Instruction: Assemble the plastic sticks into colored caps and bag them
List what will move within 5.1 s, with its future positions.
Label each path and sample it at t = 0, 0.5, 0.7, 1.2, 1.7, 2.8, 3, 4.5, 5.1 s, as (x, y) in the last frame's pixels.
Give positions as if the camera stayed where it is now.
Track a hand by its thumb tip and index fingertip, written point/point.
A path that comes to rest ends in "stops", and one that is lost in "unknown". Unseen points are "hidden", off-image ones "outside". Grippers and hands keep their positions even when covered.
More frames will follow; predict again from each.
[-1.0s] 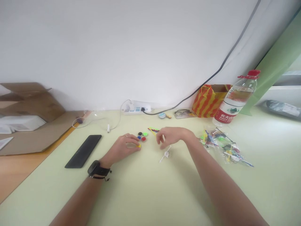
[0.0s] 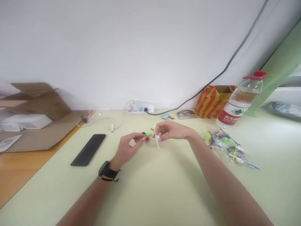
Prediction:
white cap: (158, 137) (142, 132) (142, 133) (146, 146) stops
white stick: (157, 141) (144, 134) (144, 137) (153, 131) (151, 143) (151, 143) hidden hidden hidden
bunch of colored sticks: hidden hidden hidden hidden (156, 130) (151, 143) stops
clear plastic bag of parts: (214, 139) (214, 139) (214, 139) (214, 139) (214, 139) (214, 139) (214, 139) (209, 144) (185, 141)
left hand: (145, 139)/(146, 137) (142, 135)/(140, 128) (143, 137)/(142, 132) (148, 148)/(147, 147) (149, 148)/(152, 135) (148, 148)/(148, 133) (148, 147)/(148, 132) (147, 145)/(148, 132) (147, 144)/(147, 132)
right hand: (160, 142)/(159, 138) (144, 135)/(145, 132) (144, 134)/(144, 133) (152, 135)/(151, 133) (156, 132)/(157, 132) (152, 138)/(150, 134) (152, 137)/(150, 134) (207, 139)/(206, 134) (187, 138)/(192, 137)

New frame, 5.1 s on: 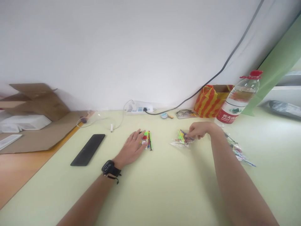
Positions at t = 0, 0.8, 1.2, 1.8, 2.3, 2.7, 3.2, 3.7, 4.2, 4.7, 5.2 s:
clear plastic bag of parts: (182, 140) (180, 124) (182, 116) hidden hidden hidden hidden hidden hidden hidden hidden
green cap: hidden hidden (166, 127) (166, 127) (162, 124) (159, 122) (160, 130) (158, 134) (155, 135) stops
green stick: hidden hidden hidden hidden hidden (160, 121) (161, 129) (164, 132) stops
blue cap: hidden hidden hidden (171, 127) (171, 127) (171, 127) (171, 127) (171, 127) (171, 127) (171, 127) (160, 125)
blue stick: hidden hidden hidden (171, 127) (171, 127) (171, 127) (171, 127) (171, 127) (171, 127) (173, 128) (161, 126)
left hand: (146, 143)/(146, 132) (141, 138)/(140, 128) (141, 138)/(141, 129) (140, 135)/(141, 127) (154, 124)/(154, 122) (160, 125)/(162, 123) (160, 133)/(160, 133) (158, 137)/(161, 136) (158, 132)/(158, 132) (158, 130)/(158, 130) (162, 126)/(164, 126)
right hand: (185, 137)/(191, 136) (179, 119)/(184, 118) (188, 106)/(190, 104) (174, 113)/(172, 113) (168, 126)/(167, 126) (161, 125)/(160, 120) (162, 132)/(158, 128) (163, 133)/(163, 131) (173, 125)/(177, 126) (173, 128)/(171, 127) (161, 127)/(161, 126)

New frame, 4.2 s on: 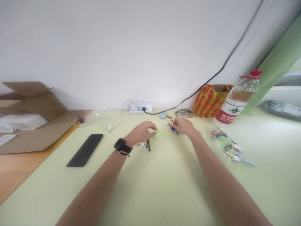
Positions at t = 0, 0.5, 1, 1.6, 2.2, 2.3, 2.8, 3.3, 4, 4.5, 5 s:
blue cap: (173, 129) (170, 128) (159, 125) (161, 136) (157, 136) stops
blue stick: (173, 129) (172, 129) (160, 127) (164, 130) (161, 133) stops
yellow cap: (169, 124) (169, 124) (169, 124) (169, 124) (169, 124) (169, 124) (168, 125) (164, 113) (156, 122) (156, 125) (157, 139)
yellow stick: hidden hidden hidden hidden hidden hidden hidden (165, 114) (155, 122) (157, 123) (166, 128)
left hand: (157, 132)/(157, 132) (157, 131)/(157, 130) (161, 127)/(163, 126) (162, 138)/(163, 138) (158, 138)/(158, 134) (159, 138)/(159, 136) (158, 138)/(159, 135) (156, 123)/(156, 120) (158, 123)/(158, 121) (156, 128)/(158, 128) (158, 142)/(158, 141)
right hand: (172, 125)/(176, 126) (172, 129)/(170, 127) (160, 127)/(160, 126) (165, 131)/(164, 129) (172, 129)/(169, 127) (172, 128)/(170, 126) (174, 128)/(170, 124) (170, 116)/(170, 114) (156, 120)/(157, 121) (160, 128)/(157, 126) (167, 129)/(164, 128)

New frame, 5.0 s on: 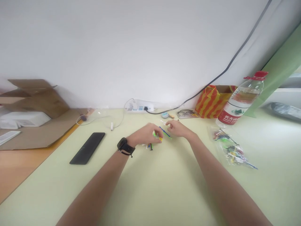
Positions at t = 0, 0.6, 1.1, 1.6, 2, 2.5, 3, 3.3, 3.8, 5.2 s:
black cap: hidden hidden (179, 126) (176, 123) (165, 124) (163, 140) (161, 139) stops
black stick: hidden hidden (179, 128) (177, 125) (167, 124) (165, 129) (166, 134) stops
left hand: (160, 141)/(161, 140) (158, 141)/(158, 135) (159, 138)/(160, 136) (160, 130)/(162, 125) (165, 127)/(167, 126) (164, 142)/(165, 139) (162, 139)/(164, 134) (156, 140)/(158, 132) (157, 131)/(158, 127) (161, 131)/(162, 133)
right hand: (169, 129)/(166, 127) (162, 134)/(162, 134) (178, 126)/(180, 126) (174, 124)/(176, 125) (166, 124)/(164, 124) (165, 132)/(164, 130) (167, 135)/(164, 134) (167, 128)/(165, 126) (169, 126)/(166, 123) (168, 126)/(167, 124)

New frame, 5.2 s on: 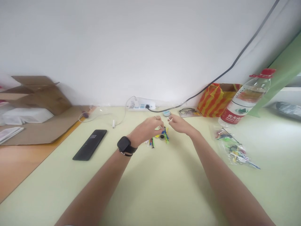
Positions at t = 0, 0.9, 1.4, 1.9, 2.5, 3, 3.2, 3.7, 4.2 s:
white cap: (166, 121) (160, 133) (157, 140) stops
white stick: (169, 121) (166, 129) (167, 130) hidden hidden hidden hidden hidden hidden
red cap: (179, 122) (179, 122) (179, 122) (174, 121) (167, 121) (163, 133) (165, 147) (163, 142) hidden
red stick: (179, 122) (179, 122) (179, 122) (174, 121) (166, 121) (170, 122) (170, 128) (166, 129) (170, 140)
left hand: (163, 129)/(164, 131) (161, 144)/(162, 143) (158, 144)/(160, 140) (159, 142)/(161, 135) (162, 126)/(165, 119) (166, 136)/(164, 137) (165, 147)/(166, 147) (164, 144)/(166, 138) (164, 142)/(165, 135)
right hand: (170, 124)/(168, 123) (166, 135)/(165, 131) (169, 133)/(165, 130) (170, 126)/(169, 123) (168, 123)/(166, 122) (170, 125)/(169, 125) (169, 129)/(171, 129) (167, 134)/(164, 132) (166, 134)/(164, 131)

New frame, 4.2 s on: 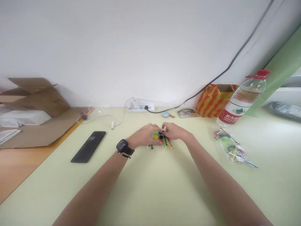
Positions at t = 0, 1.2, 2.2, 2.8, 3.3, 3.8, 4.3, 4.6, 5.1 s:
clear plastic bag of parts: (223, 135) (223, 135) (223, 135) (223, 135) (223, 135) (223, 135) (203, 132) (193, 132) (206, 134)
left hand: (163, 143)/(164, 136) (150, 130)/(150, 130) (146, 134)/(142, 134) (148, 140)/(143, 139) (149, 138)/(144, 137) (155, 129)/(155, 125) (177, 120)/(175, 118) (186, 127)/(185, 116) (192, 131)/(188, 130)
right hand: (165, 135)/(163, 132) (169, 138)/(167, 134) (165, 137)/(163, 134) (164, 136)/(162, 133) (165, 137)/(162, 134) (209, 120)/(208, 120) (204, 125)/(206, 126) (189, 128)/(191, 123) (195, 123)/(194, 122)

